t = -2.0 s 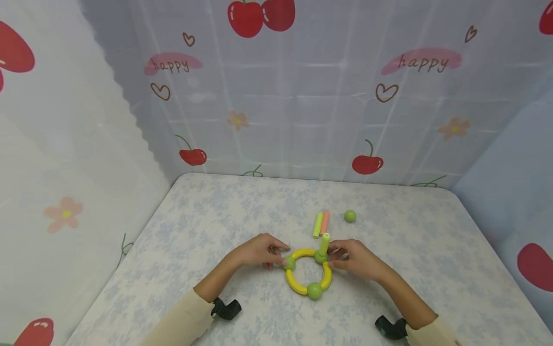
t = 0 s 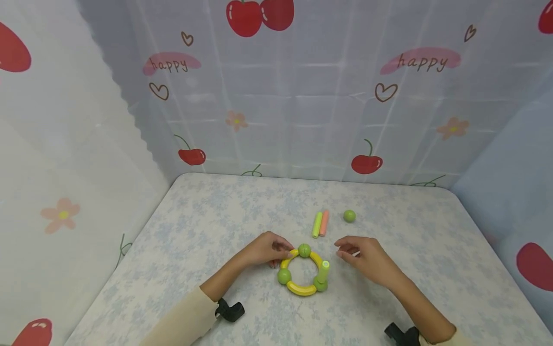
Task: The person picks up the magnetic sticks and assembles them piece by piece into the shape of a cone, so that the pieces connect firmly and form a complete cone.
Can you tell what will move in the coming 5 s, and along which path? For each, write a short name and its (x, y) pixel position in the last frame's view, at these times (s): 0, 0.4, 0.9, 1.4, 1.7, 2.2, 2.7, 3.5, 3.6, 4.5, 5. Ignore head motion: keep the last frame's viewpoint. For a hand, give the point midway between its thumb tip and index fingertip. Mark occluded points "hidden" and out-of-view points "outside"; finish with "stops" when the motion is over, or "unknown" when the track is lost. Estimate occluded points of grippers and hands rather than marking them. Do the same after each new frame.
pink magnetic stick: (325, 223) (325, 223) (324, 223) (324, 223) (323, 223) (323, 222) (319, 216) (310, 228) (308, 231) (306, 237) (306, 238)
right hand: (337, 250) (332, 231) (327, 225) (327, 228) (331, 234) (334, 235) (323, 228) (311, 239) (310, 241) (309, 245) (313, 249)

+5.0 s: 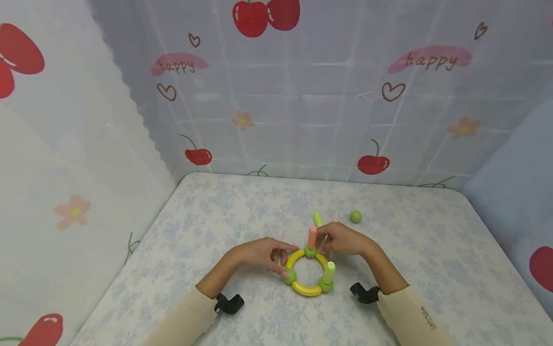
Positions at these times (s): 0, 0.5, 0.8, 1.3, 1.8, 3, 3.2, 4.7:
pink magnetic stick: (312, 238) (313, 238) (320, 240) (328, 245) (329, 258) (328, 271) stops
left hand: (296, 263) (297, 267) (293, 262) (294, 255) (301, 247) stops
right hand: (318, 249) (318, 251) (322, 253) (331, 259) (334, 271) (329, 235) (325, 230) (319, 235)

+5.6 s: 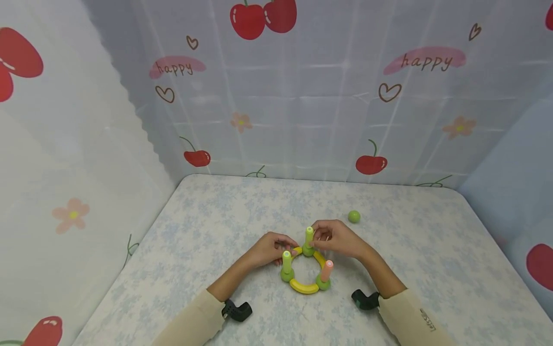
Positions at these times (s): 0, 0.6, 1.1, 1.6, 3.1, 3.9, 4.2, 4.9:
green magnetic ball: (353, 216) (353, 216) (353, 216) (354, 217) (338, 217) (322, 219) (316, 224) (311, 227)
left hand: (300, 250) (300, 251) (300, 250) (299, 251) (299, 250) (300, 250) (300, 250) (289, 248)
right hand: (313, 242) (323, 233) (341, 215) (349, 217) (337, 219) (323, 221) (317, 225) (312, 228)

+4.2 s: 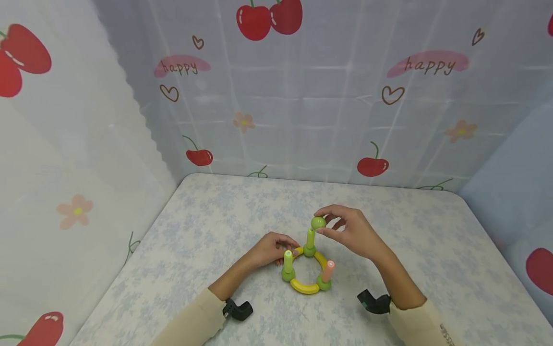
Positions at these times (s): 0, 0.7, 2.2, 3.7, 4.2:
green magnetic ball: (318, 224) (313, 227) (304, 240) (308, 243) (308, 243)
left hand: (301, 250) (290, 248) (299, 258) (301, 257) (303, 260)
right hand: (319, 226) (314, 228) (306, 239) (324, 273) (321, 273)

